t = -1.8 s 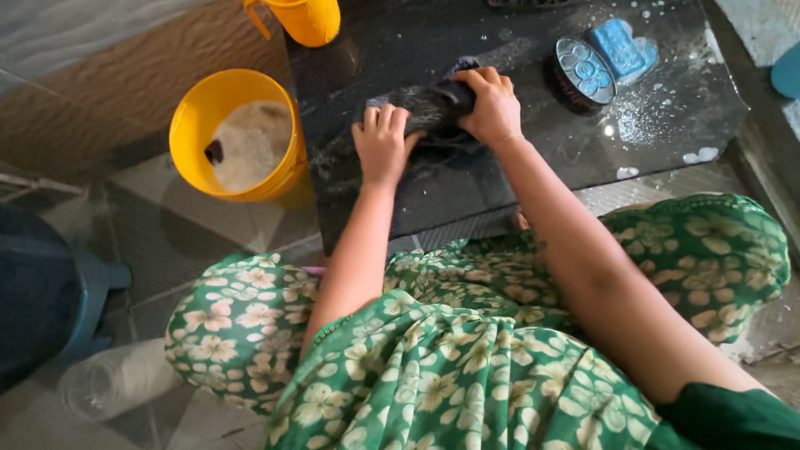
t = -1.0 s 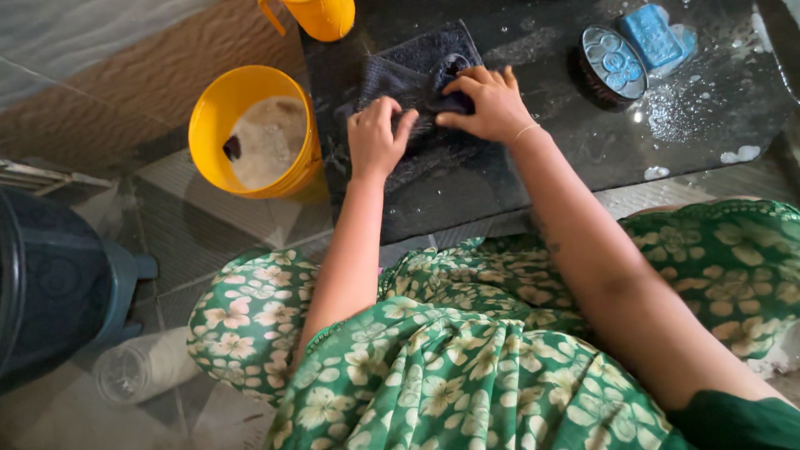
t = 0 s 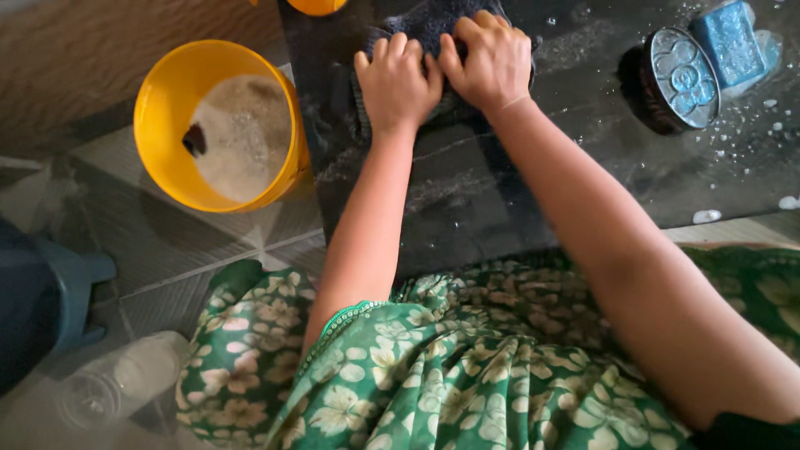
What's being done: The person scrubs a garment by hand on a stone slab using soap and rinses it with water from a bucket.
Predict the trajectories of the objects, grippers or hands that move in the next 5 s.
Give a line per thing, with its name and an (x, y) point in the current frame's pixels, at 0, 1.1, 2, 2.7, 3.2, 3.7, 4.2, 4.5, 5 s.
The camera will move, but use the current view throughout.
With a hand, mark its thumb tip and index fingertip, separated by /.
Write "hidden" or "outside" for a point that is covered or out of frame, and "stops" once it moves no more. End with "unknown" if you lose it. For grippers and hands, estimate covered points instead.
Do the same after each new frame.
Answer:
dark wet garment: (438, 56) (431, 51) (441, 113) (446, 123) (443, 125) (452, 103) (459, 125) (464, 131) (493, 69)
left hand: (431, 54)/(417, 60) (430, 57)/(409, 34) (437, 106)/(426, 82) (439, 100)/(429, 96) (435, 85)/(424, 98) (444, 59)/(432, 71) (453, 118)/(440, 111) (462, 170)/(450, 109) (475, 87)/(473, 82)
right hand: (443, 39)/(461, 45) (435, 52)/(447, 37) (445, 101)/(458, 44) (449, 105)/(450, 77) (456, 74)/(461, 79) (462, 47)/(468, 56) (466, 144)/(465, 97) (486, 154)/(474, 102) (509, 95)/(515, 69)

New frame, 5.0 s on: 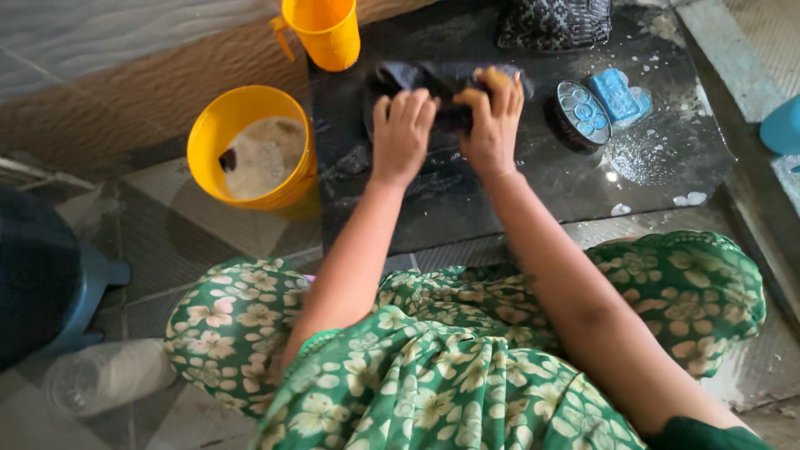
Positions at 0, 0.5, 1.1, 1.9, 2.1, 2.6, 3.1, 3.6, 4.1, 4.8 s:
dark wet garment: (446, 98) (433, 147) (426, 141) (422, 74) (421, 68) (425, 88) (426, 116) (439, 123) (430, 119) (426, 91)
left hand: (432, 112)/(430, 106) (427, 167)/(425, 143) (424, 148)/(422, 113) (412, 51)/(408, 51) (419, 22)/(405, 39) (425, 78)/(418, 64) (427, 160)/(428, 125) (429, 160)/(422, 114) (410, 138)/(399, 94) unknown
right hand: (461, 121)/(463, 98) (453, 114)/(454, 94) (426, 142)/(430, 114) (441, 48)/(442, 49) unknown

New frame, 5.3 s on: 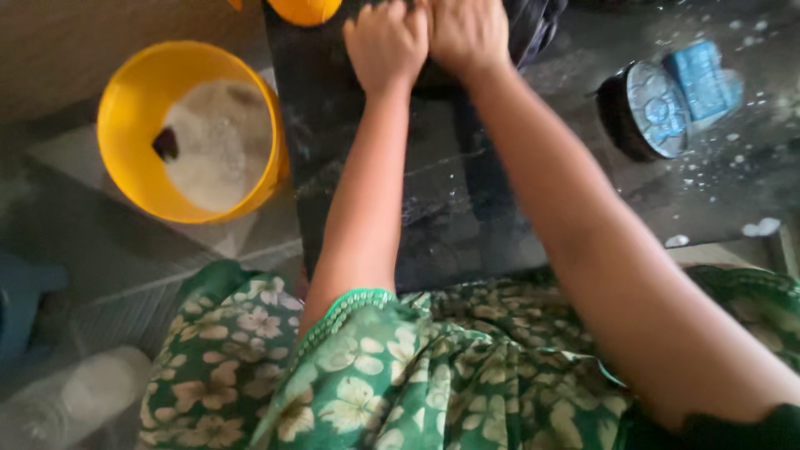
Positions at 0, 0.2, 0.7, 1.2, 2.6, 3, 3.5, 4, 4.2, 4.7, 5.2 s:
dark wet garment: (456, 37) (459, 72) (464, 107) (470, 117) (470, 76) (455, 83) (471, 117) (480, 117) (474, 115) (475, 89) (480, 30)
left hand: (418, 7)/(402, 18) (423, 80)/(411, 50) (426, 150)/(422, 113) (455, 143)/(452, 109) (490, 17)/(474, 33) (485, 81)/(476, 47) (478, 163)/(477, 119) (465, 156)/(461, 123) (450, 149)/(440, 88) (451, 95)/(439, 61) (461, 6)/(427, 7)
right hand: (428, 6)/(441, 18) (419, 61)/(436, 54) (428, 145)/(436, 110) (487, 127)/(501, 100) (506, 19)/(512, 31) (491, 77)/(505, 51) (492, 139)/(504, 112) (462, 138)/(471, 80) (439, 158)/(463, 91) (446, 90)/(465, 64) outside

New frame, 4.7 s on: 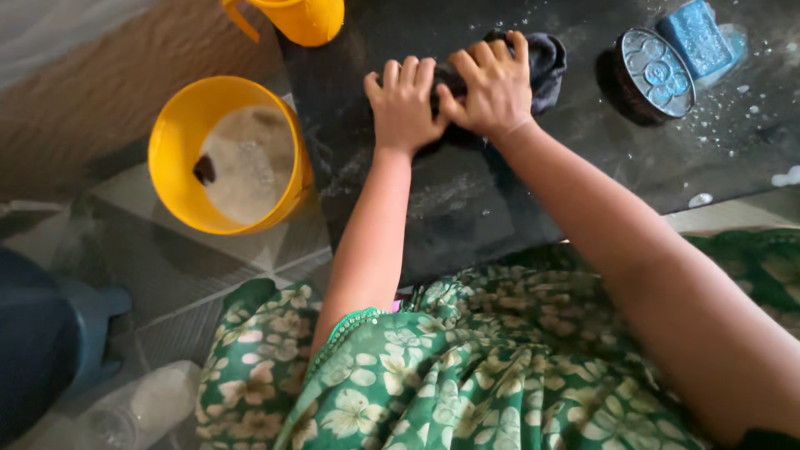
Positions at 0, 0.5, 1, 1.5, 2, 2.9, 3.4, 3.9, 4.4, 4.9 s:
dark wet garment: (469, 85) (465, 24) (454, 43) (469, 83) (478, 102) (467, 108) (443, 118) (420, 65) (424, 63) (453, 96)
left hand: (446, 94)/(429, 63) (445, 5)/(413, 11) (448, 40)/(416, 29) (449, 126)/(431, 86) (461, 143)/(442, 119) (464, 130)/(449, 104) (491, 105)/(483, 72) outside/(457, 23) (474, 27)/(460, 15) (492, 140)/(491, 96)
right hand: (439, 90)/(456, 62) outside (435, 30)/(452, 19) (443, 128)/(457, 77) (496, 64)/(499, 49) (481, 112)/(489, 72) (489, 105)/(490, 76) (476, 2)/(481, 21) (472, 23)/(474, 13) (500, 103)/(503, 87)

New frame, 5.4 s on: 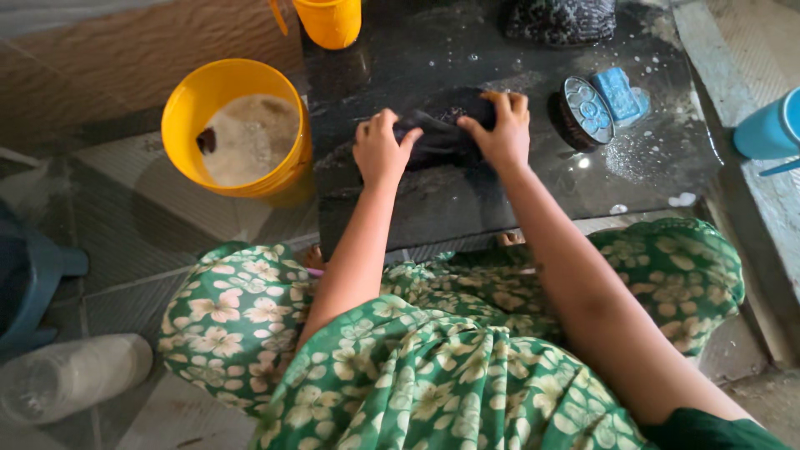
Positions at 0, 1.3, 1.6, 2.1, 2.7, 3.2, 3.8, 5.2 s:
dark wet garment: (440, 129) (436, 156) (412, 100) (412, 115) (382, 115) (382, 115) (382, 115) (388, 20)
yellow plastic mug: (329, 19) (329, 19) (329, 19) (329, 19) (286, 1) (206, 151) (193, 101) (533, 63)
left hand: (417, 129)/(395, 118) (417, 118)/(392, 116) (405, 100)/(399, 98) (385, 136)/(377, 114) (299, 147)/(292, 175) (297, 162)/(286, 155) (300, 159)/(295, 169) (403, 70)/(386, 35)
right hand: (462, 120)/(487, 95) (426, 97)/(428, 93) (435, 72)/(427, 76) (408, 106)/(409, 104) (318, 38)/(318, 7) (234, 153)/(235, 127) (240, 132)/(228, 113) outside

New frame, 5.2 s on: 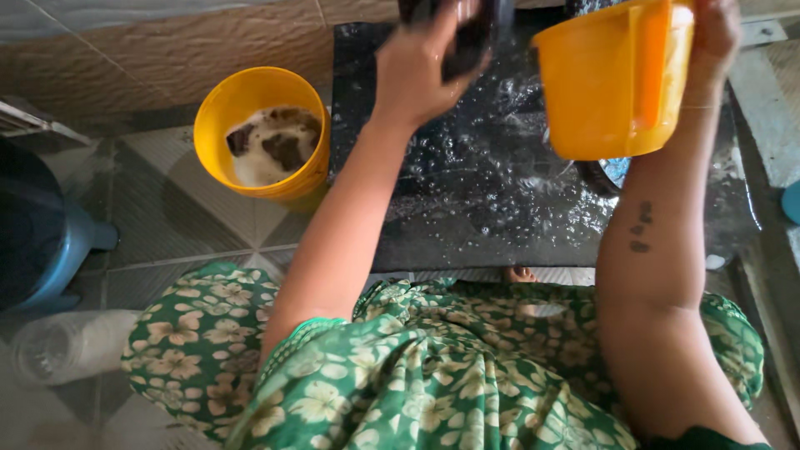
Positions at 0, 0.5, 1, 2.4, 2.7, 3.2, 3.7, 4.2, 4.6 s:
dark wet garment: (460, 27) (411, 98) (476, 33) (418, 96) (425, 118) (412, 120) (428, 121) (429, 107) (434, 160)
yellow plastic mug: (615, 81) (494, 102) (581, 54) (546, 43) stops
left hand: (470, 77)/(458, 41) (444, 131)/(423, 92) (446, 56)/(442, 32) (416, 103)/(404, 89) (400, 110)/(380, 90) (401, 126)/(392, 103) (413, 81)/(404, 93) (412, 76)/(400, 81) (412, 126)/(399, 134)
right hand: outside (548, 22)/(539, 29) (561, 62)/(586, 49) (426, 83)/(426, 82) (447, 84)/(452, 64) (410, 132)/(414, 113) (440, 83)/(444, 91) (438, 70)/(446, 68) (434, 122)/(443, 115)

